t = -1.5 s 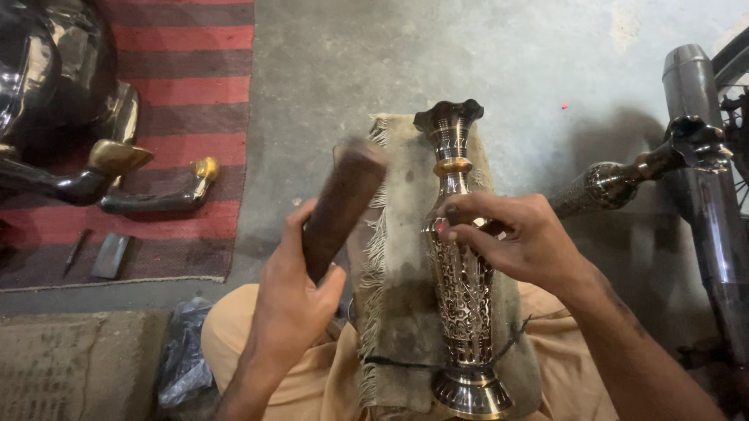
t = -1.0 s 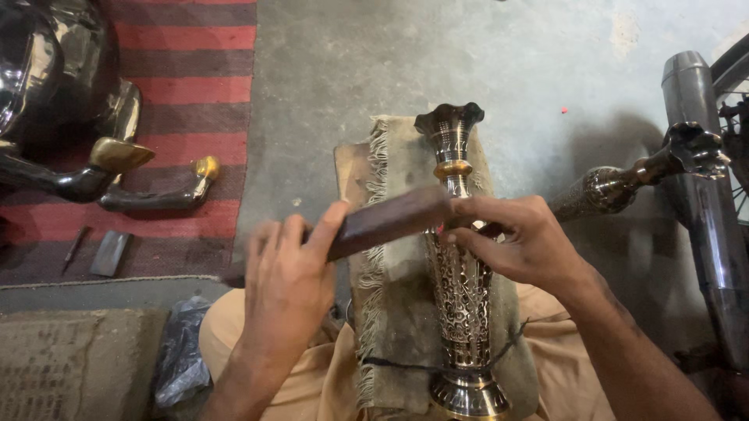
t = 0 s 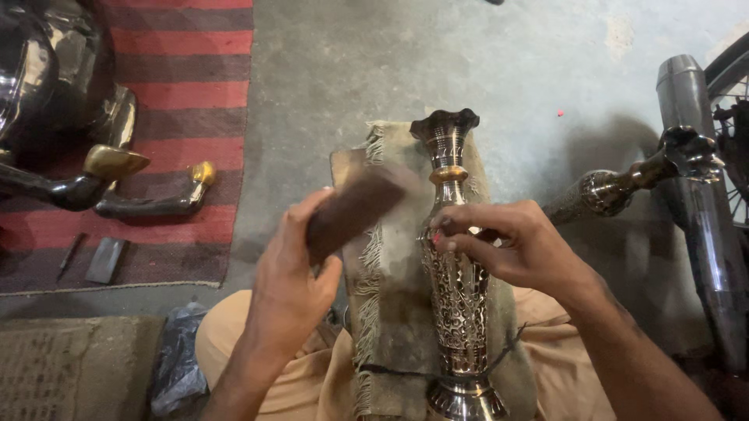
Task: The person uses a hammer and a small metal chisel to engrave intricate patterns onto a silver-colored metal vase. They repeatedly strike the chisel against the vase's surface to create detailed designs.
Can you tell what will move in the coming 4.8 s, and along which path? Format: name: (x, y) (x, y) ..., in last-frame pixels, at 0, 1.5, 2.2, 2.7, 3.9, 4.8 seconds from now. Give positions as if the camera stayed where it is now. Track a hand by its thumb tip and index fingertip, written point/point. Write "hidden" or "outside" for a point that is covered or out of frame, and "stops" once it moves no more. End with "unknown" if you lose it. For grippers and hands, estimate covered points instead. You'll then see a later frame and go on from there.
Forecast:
dark wooden stick mallet: (330, 228) (292, 301) (324, 283) (350, 281) (337, 272) (323, 289)
small metal chisel with red band: (441, 232) (431, 244) (436, 268) (448, 263) (445, 260) (435, 276)
left hand: (332, 254)/(327, 192) (338, 321)/(313, 278) (332, 318)/(308, 253) (334, 302)/(339, 245) (339, 290)/(334, 233) (330, 322)/(335, 265)
right hand: (456, 243)/(437, 221) (440, 262)/(430, 240) (445, 285)/(432, 258) (456, 276)/(445, 252) (459, 280)/(443, 252) (452, 296)/(436, 273)

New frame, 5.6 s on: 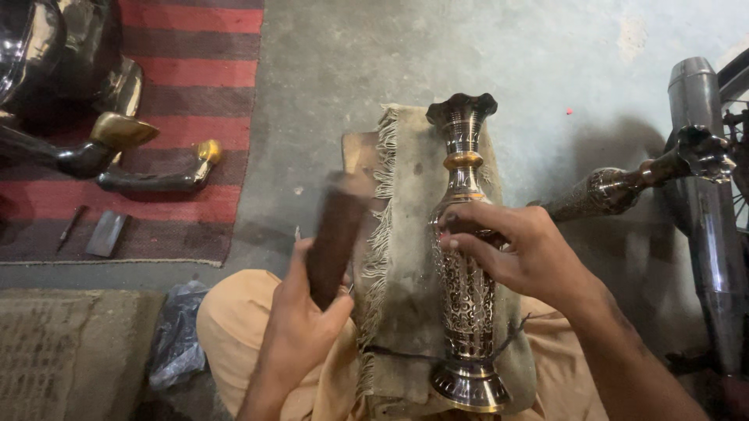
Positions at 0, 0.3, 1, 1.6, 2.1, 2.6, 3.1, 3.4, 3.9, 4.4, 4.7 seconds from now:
dark wooden stick mallet: (330, 263) (344, 247) (358, 241) (377, 235) (367, 221) (376, 224) (340, 232) (342, 256) (360, 278) (372, 250) (364, 238)
small metal chisel with red band: (447, 228) (451, 227) (464, 228) (471, 225) (471, 219) (468, 215) (453, 214) (505, 202) (466, 229) (454, 217) (451, 214)
left hand: (345, 291)/(327, 245) (347, 278)/(328, 219) (362, 267)/(354, 209) (367, 257)/(369, 202) (368, 253)/(372, 195) (363, 247)/(370, 186) (358, 259)/(360, 201) (346, 282)/(336, 233) (377, 308)/(360, 270) (371, 275)/(357, 214) (364, 265)/(352, 204)
right hand: (452, 245)/(441, 218) (458, 245)/(447, 221) (473, 248)/(461, 220) (482, 244)/(466, 220) (484, 237)/(467, 210) (476, 231)/(463, 203) (465, 234)/(453, 210) (502, 213)/(491, 194) (474, 246)/(460, 218) (466, 237)/(455, 224) (462, 233)/(447, 210)

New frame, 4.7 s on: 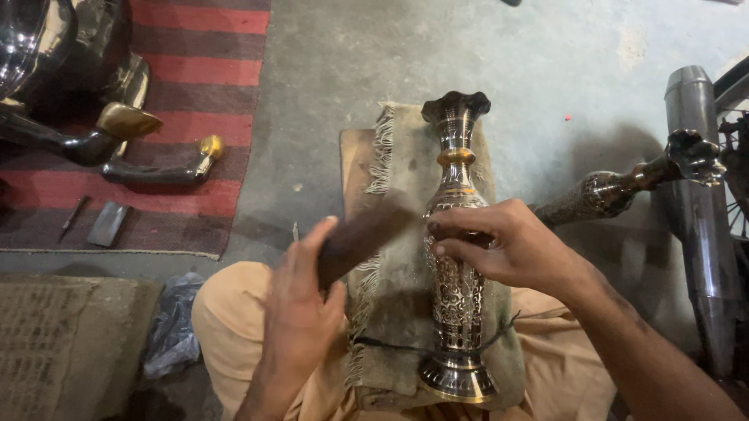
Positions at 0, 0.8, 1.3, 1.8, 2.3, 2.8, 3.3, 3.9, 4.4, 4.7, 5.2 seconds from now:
dark wooden stick mallet: (342, 254) (343, 235) (326, 222) (323, 217) (333, 225) (325, 228) (333, 213) (395, 174) (393, 174) (386, 175) (373, 173)
small metal chisel with red band: (432, 230) (433, 222) (423, 211) (418, 207) (414, 206) (422, 196) (469, 222) (456, 231) (448, 234) (449, 233) (439, 236)
left hand: (341, 282)/(328, 219) (336, 259)/(332, 203) (331, 243)/(317, 185) (327, 244)/(326, 181) (323, 253)/(322, 193) (314, 257)/(313, 197) (358, 248)/(338, 193) (352, 178)/(427, 132) (342, 180)/(410, 128) (349, 197)/(402, 134) (347, 185)/(403, 138)
right hand: (442, 250)/(428, 227) (440, 240)/(430, 227) (431, 232)/(417, 214) (428, 223)/(414, 211) (419, 222)/(408, 200) (432, 205)/(421, 189) (469, 232)/(471, 213) (450, 245)/(456, 227) (454, 240)/(454, 224) (444, 247)/(449, 229) (443, 246)/(448, 229)

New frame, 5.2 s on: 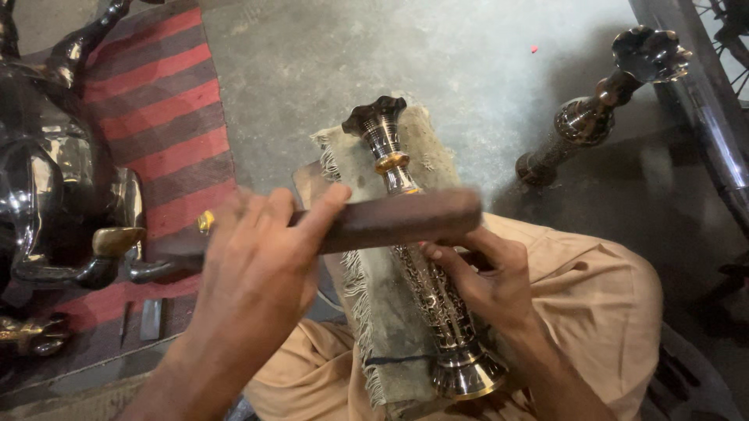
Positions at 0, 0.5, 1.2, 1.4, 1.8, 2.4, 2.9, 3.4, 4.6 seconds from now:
dark wooden stick mallet: (328, 230) (344, 220) (308, 223) (341, 217) (352, 253) (326, 230) (350, 213) (334, 223) (370, 212)
small metal chisel with red band: (428, 246) (436, 237) (439, 240) (441, 238) (444, 231) (441, 242) (442, 236) (441, 238) (448, 240)
left hand: (311, 249)/(341, 188) (307, 233)/(345, 182) (308, 228)/(348, 170) (312, 241)/(343, 176) (370, 280)/(349, 230) (317, 255)/(352, 188) (327, 249)/(353, 180) (320, 233)/(355, 168) (334, 237)/(377, 178)
right hand: (436, 255)/(435, 236) (440, 253)/(434, 238) (445, 251)/(439, 230) (444, 253)/(439, 228) (450, 245)/(442, 216) (445, 256)/(441, 238) (448, 252)/(441, 226) (448, 249)/(437, 229) (451, 253)/(444, 240)

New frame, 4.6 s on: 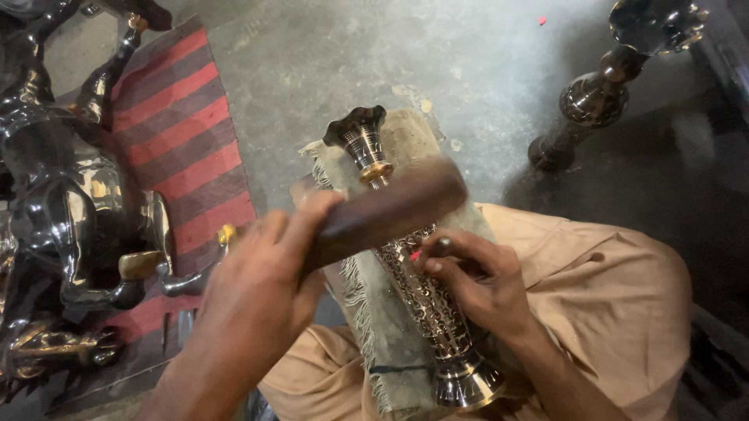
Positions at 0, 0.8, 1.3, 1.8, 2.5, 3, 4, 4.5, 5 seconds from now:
dark wooden stick mallet: (334, 234) (320, 278) (309, 244) (319, 237) (314, 247) (301, 246) (293, 229) (290, 286) (327, 354)
small metal chisel with red band: (429, 249) (420, 239) (417, 244) (413, 245) (410, 252) (409, 252) (414, 250) (494, 210) (450, 227)
left hand: (301, 261)/(335, 199) (324, 320)/(309, 248) (305, 288)/(294, 208) (300, 275)/(304, 207) (296, 260)/(312, 206) (289, 266)/(311, 199) (275, 246)/(318, 183) (291, 317)/(277, 266) (483, 378)/(458, 351)
right hand: (433, 263)/(426, 250) (430, 254)/(415, 230) (427, 260)/(414, 236) (422, 259)/(409, 244) (422, 259)/(410, 244) (421, 255)/(406, 245) (423, 258)/(411, 248) (500, 207)/(492, 196) (450, 240)/(439, 213)

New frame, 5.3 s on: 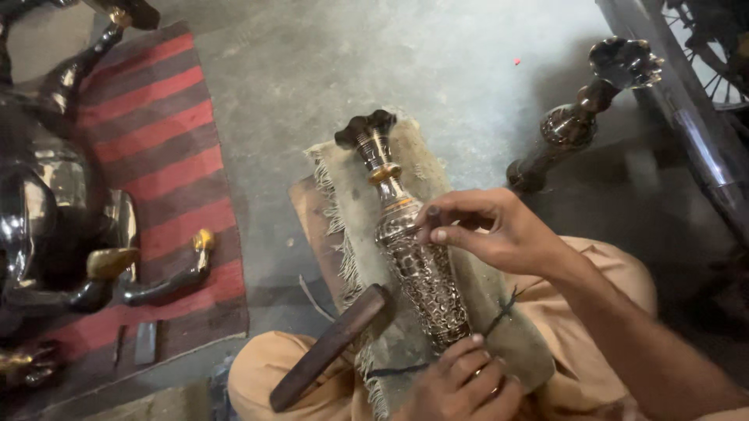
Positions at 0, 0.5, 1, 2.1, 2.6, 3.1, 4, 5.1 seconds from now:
dark wooden stick mallet: (330, 347) (332, 346) (326, 298) (313, 267) (296, 267) (305, 266) (300, 243) (316, 278)
small metal chisel with red band: (428, 223) (391, 246) (392, 238) (399, 227) (391, 225) (389, 226) (405, 219) (381, 216)
engraved metal vase: (417, 254) (439, 239) stops
left hand: (502, 391)/(515, 381) (350, 355)/(330, 308) (350, 323)/(324, 291) (322, 292)/(301, 241) (317, 286)/(284, 239) (313, 287)/(288, 237) (308, 266)/(291, 211) (339, 307)/(302, 264)
right hand: (437, 240)/(419, 223) (406, 265)/(383, 240) (409, 255)/(385, 231) (411, 241)/(391, 227) (407, 236)/(384, 221) (407, 235)/(383, 217) (418, 233)/(401, 218) (398, 231)/(375, 213)

